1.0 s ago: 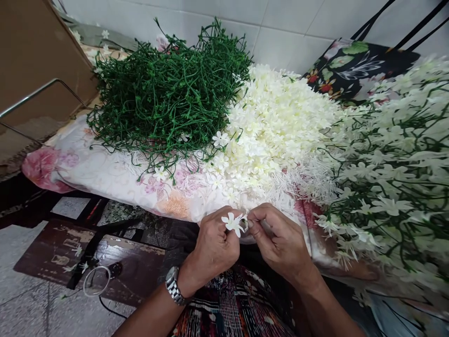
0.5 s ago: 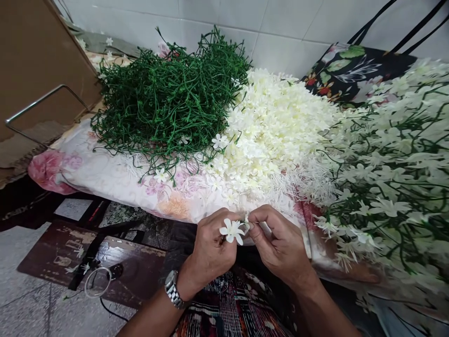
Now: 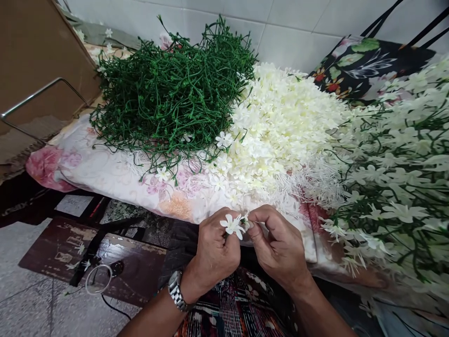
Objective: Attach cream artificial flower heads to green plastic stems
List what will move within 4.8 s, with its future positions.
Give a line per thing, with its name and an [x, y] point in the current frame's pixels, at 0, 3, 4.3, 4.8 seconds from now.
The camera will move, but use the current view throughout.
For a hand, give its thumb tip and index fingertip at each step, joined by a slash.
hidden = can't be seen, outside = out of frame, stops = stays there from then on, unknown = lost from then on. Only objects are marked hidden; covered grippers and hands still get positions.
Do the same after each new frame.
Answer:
left hand: [231, 225]/[243, 230] [230, 205]/[235, 217] [256, 224]/[254, 234] [261, 227]/[261, 236]
right hand: [253, 220]/[250, 226] [321, 231]/[310, 248] [273, 223]/[273, 226] [268, 225]/[264, 228]

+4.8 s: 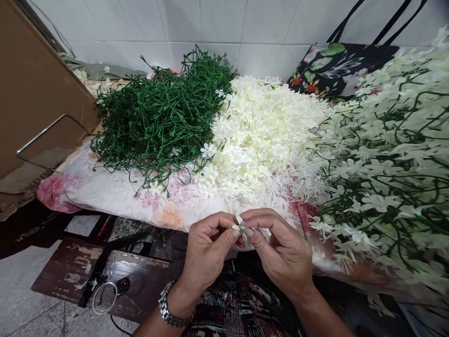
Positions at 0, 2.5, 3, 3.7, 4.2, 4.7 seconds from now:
left hand: [241, 230]/[242, 239] [191, 227]/[198, 238] [199, 222]/[197, 217] [166, 201]/[179, 193] [154, 211]/[164, 210] [150, 230]/[159, 225]

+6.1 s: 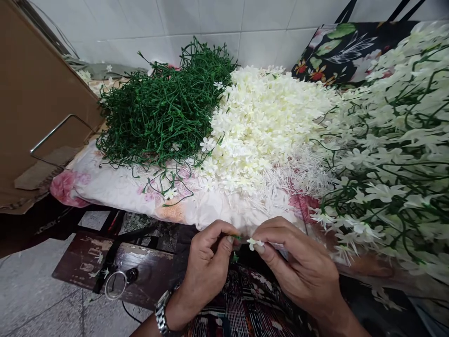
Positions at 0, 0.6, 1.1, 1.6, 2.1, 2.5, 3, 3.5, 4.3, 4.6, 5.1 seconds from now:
cream flower head: [253, 243] [250, 246] [247, 242] [246, 239] [243, 238] [242, 236] [243, 235] [242, 231] [236, 227] stops
green plastic stem: [235, 243] [240, 245] [240, 241] [240, 239] [234, 237] [234, 234] [238, 234] [236, 232] [231, 230] stops
left hand: [230, 237]/[239, 242] [235, 243]/[243, 251] [236, 237]/[245, 249] [235, 235]/[243, 246] [234, 233]/[240, 245] [233, 232]/[240, 243] [232, 232]/[241, 243] [231, 231]/[240, 240] [233, 227]/[235, 236] [231, 229]/[232, 239] [227, 227]/[234, 236]
right hand: [260, 241]/[254, 244] [254, 245]/[249, 248] [253, 239]/[249, 243] [249, 237]/[244, 241] [245, 246]/[242, 232] [251, 237]/[244, 230] [250, 233]/[243, 236] [248, 231]/[241, 233] [246, 230]/[240, 227] [247, 234]/[242, 230] [244, 229]/[239, 232]

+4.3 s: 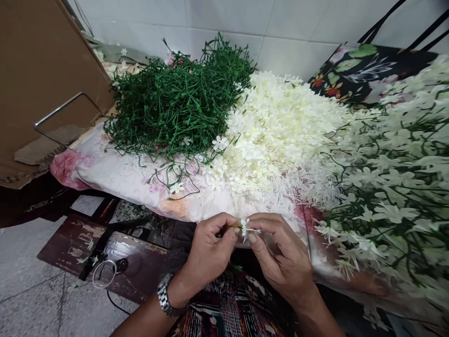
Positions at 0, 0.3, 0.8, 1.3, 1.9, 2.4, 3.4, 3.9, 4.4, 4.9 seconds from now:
cream flower head: [244, 228] [245, 229] [244, 230] [241, 224] [238, 232] [228, 252] [173, 201] [146, 205] [153, 227] [201, 259]
green plastic stem: [238, 230] [237, 231] [238, 231] [237, 228] [231, 228] hidden hidden [157, 195] [169, 211] [218, 233]
cream flower head: [176, 187] [176, 187] [176, 187] [176, 187] [176, 187] [176, 187] [177, 194] [177, 197] [195, 214] [232, 225]
left hand: [240, 228]/[241, 237] [238, 229]/[238, 240] [234, 228]/[240, 237] [234, 225]/[240, 238] [227, 229]/[230, 229] [237, 251]/[242, 271] [160, 204]/[174, 191] [168, 194]/[171, 196] [184, 207]/[189, 208] [225, 225]/[226, 217]
right hand: [254, 233]/[249, 229] [255, 237]/[252, 231] [252, 231]/[247, 234] [248, 227]/[243, 231] [250, 248]/[241, 252] [250, 257]/[230, 250] [267, 218]/[259, 219] [264, 216]/[259, 216] [265, 215]/[261, 213] [238, 229]/[234, 232]

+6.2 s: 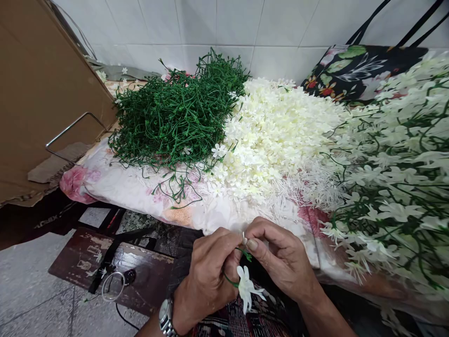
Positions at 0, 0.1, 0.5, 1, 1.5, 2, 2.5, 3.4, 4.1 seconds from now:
cream flower head: [246, 288] [244, 288] [240, 291] [219, 271] [207, 272] [201, 263] [178, 241] [208, 241] [199, 237]
green plastic stem: [239, 264] [238, 265] [239, 264] [233, 251] [220, 244] [213, 241] [185, 222] [224, 229] [219, 227]
cream flower head: [244, 239] [245, 239] [248, 247] [244, 243] [230, 235] [220, 234] [200, 221] [240, 232] [235, 232]
left hand: [235, 249]/[249, 251] [234, 249]/[249, 251] [241, 252]/[254, 254] [240, 244]/[245, 255] [228, 241]/[232, 247] [220, 238]/[221, 253] [192, 222]/[191, 235] [239, 233]/[238, 239] [233, 231]/[233, 233]
right hand: [246, 239]/[247, 250] [247, 240]/[248, 250] [251, 245]/[251, 253] [252, 243]/[251, 256] [240, 241]/[235, 248] [229, 241]/[223, 246] [248, 229]/[243, 236] [251, 243]/[245, 243] [267, 218]/[260, 226]

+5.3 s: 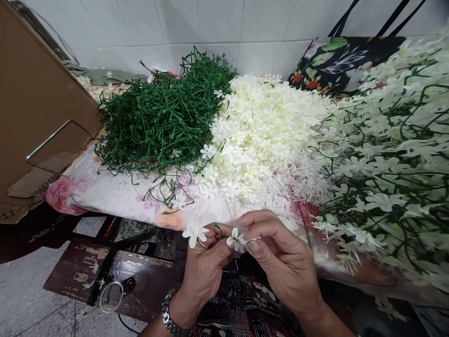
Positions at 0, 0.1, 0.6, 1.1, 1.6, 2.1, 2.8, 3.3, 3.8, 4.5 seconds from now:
cream flower head: [195, 233] [196, 236] [194, 243] [206, 276] [201, 258] [205, 259] [228, 267] [222, 250] [226, 252] [220, 255]
green plastic stem: [217, 230] [218, 232] [215, 235] [222, 252] [217, 241] [222, 240] [219, 267] [213, 252] [216, 255] [211, 255]
thin white plastic stamen: [251, 241] [250, 241] [244, 245] [245, 247] [243, 244] [245, 239] [240, 241] [240, 236] [239, 234] [240, 242]
left hand: [242, 239]/[235, 241] [242, 241]/[237, 243] [235, 242]/[233, 241] [232, 244]/[240, 244] [228, 240]/[231, 243] [223, 240]/[231, 242] [224, 246]/[238, 253] [223, 241]/[230, 258] [222, 240]/[229, 256] [221, 242]/[232, 253]
right hand: [250, 240]/[247, 244] [247, 239]/[242, 243] [245, 242]/[239, 241] [245, 245]/[239, 246] [237, 251]/[234, 220] [244, 239]/[241, 246] [243, 241]/[241, 250] [240, 237]/[236, 244] [238, 236]/[235, 242] [235, 250]/[232, 233]

